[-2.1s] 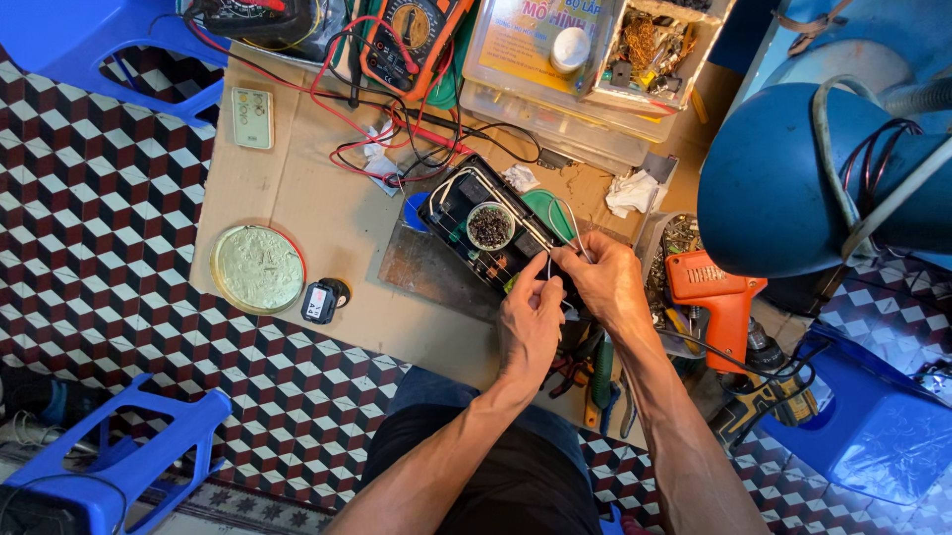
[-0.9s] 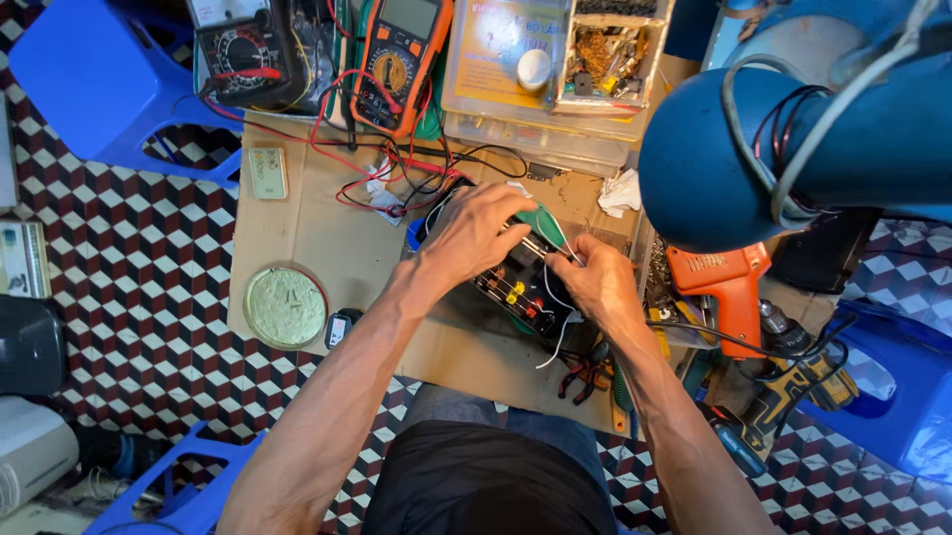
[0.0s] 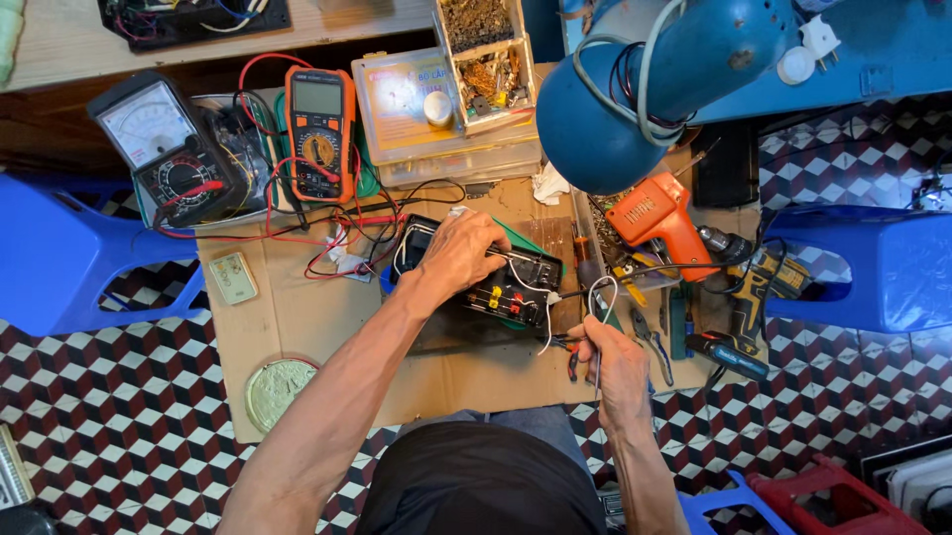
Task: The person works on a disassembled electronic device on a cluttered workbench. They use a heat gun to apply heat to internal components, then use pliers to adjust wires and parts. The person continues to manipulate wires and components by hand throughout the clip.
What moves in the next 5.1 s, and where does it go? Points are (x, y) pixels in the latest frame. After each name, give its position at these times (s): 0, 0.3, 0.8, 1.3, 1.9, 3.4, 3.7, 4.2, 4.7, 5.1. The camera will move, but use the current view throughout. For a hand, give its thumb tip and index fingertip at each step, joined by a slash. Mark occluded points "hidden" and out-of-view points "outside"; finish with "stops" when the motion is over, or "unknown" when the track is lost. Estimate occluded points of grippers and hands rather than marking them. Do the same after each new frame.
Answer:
loose white wire: (601, 297) (625, 287) (603, 269) (574, 252) (572, 250) (575, 263) (579, 262) (579, 270) (587, 267) (587, 267)
left hand: (498, 263)/(499, 249) (504, 265)/(502, 251) (501, 258)/(501, 243) (504, 260)/(507, 219) (511, 274)/(503, 266) (515, 269)/(508, 268) stops
right hand: (594, 321)/(572, 333) (594, 293)/(572, 304) (550, 266)/(549, 261) (528, 255)/(532, 251) (537, 254)/(536, 251) (543, 258)/(539, 257) stops

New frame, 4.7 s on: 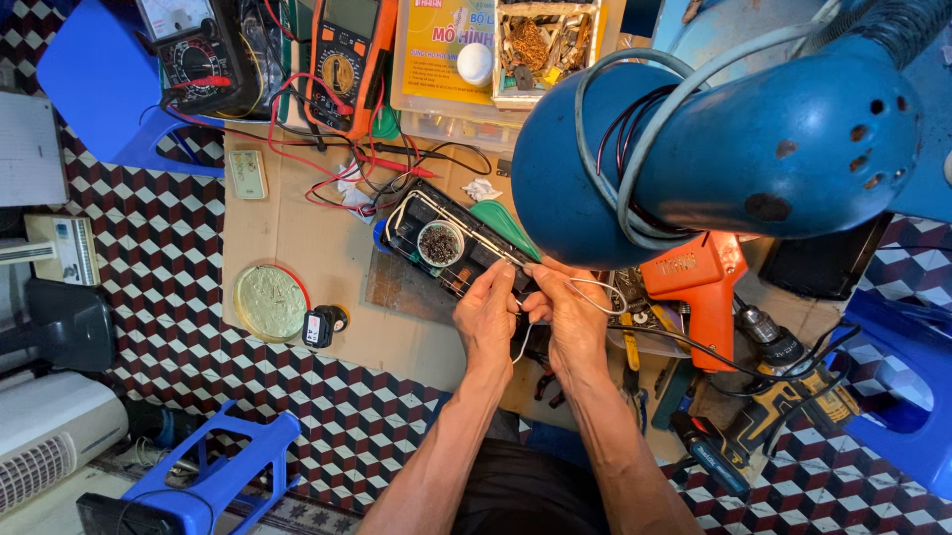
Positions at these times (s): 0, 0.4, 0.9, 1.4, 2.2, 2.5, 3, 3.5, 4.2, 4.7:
loose white wire: (591, 291) (592, 292) (587, 291) (587, 292) (588, 291) (587, 292) (583, 288) (584, 291) (578, 302) (559, 327)
right hand: (540, 269)/(542, 260) (542, 269)/(545, 262) (536, 270)/(535, 262) (557, 274)/(540, 263) (550, 275)/(540, 272) (554, 275)/(540, 272) (553, 271)/(541, 272) (551, 281)/(536, 272) (545, 291)/(540, 269) (552, 356)/(548, 307)

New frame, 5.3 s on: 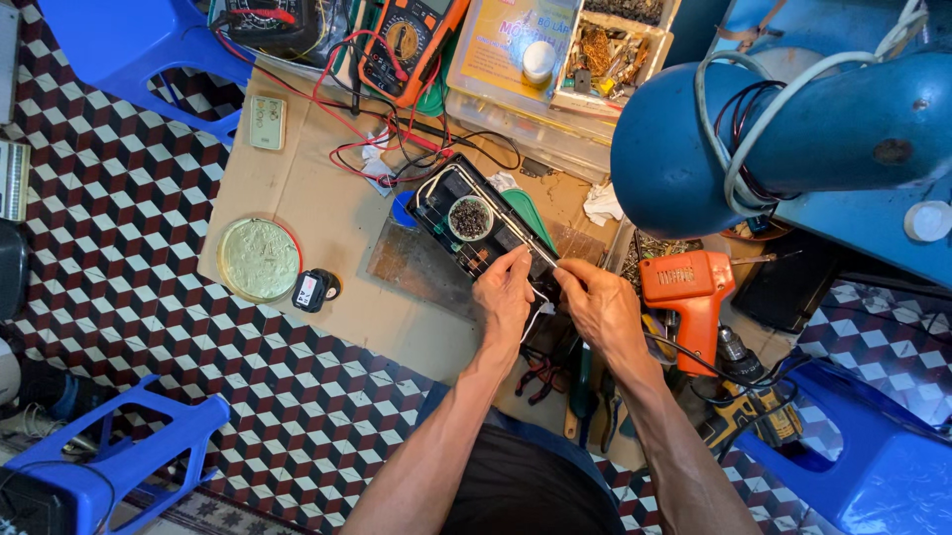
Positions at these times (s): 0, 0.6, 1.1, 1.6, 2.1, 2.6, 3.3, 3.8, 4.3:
loose white wire: (550, 260) (549, 259) (547, 256) (549, 255) (547, 256) (551, 259) (639, 325) hidden hidden
red and black pliers: (540, 374) (540, 374) (540, 374) (540, 374) (540, 374) (540, 374) (540, 374) (540, 374) (563, 372)
left hand: (527, 257)/(530, 249) (526, 257)/(529, 249) (529, 257)/(532, 249) (530, 256)/(533, 250) (527, 255)/(531, 249) (532, 256)/(532, 248) (528, 255)/(533, 249) (487, 277)/(492, 255) (489, 272)/(502, 261)
right hand: (561, 272)/(559, 267) (557, 268)/(561, 269) (558, 264)/(559, 262) (563, 264)/(563, 258) (558, 269)/(558, 263) (562, 269)/(561, 264) (656, 344)/(652, 329) (591, 383)/(600, 374) (553, 381)/(573, 388)

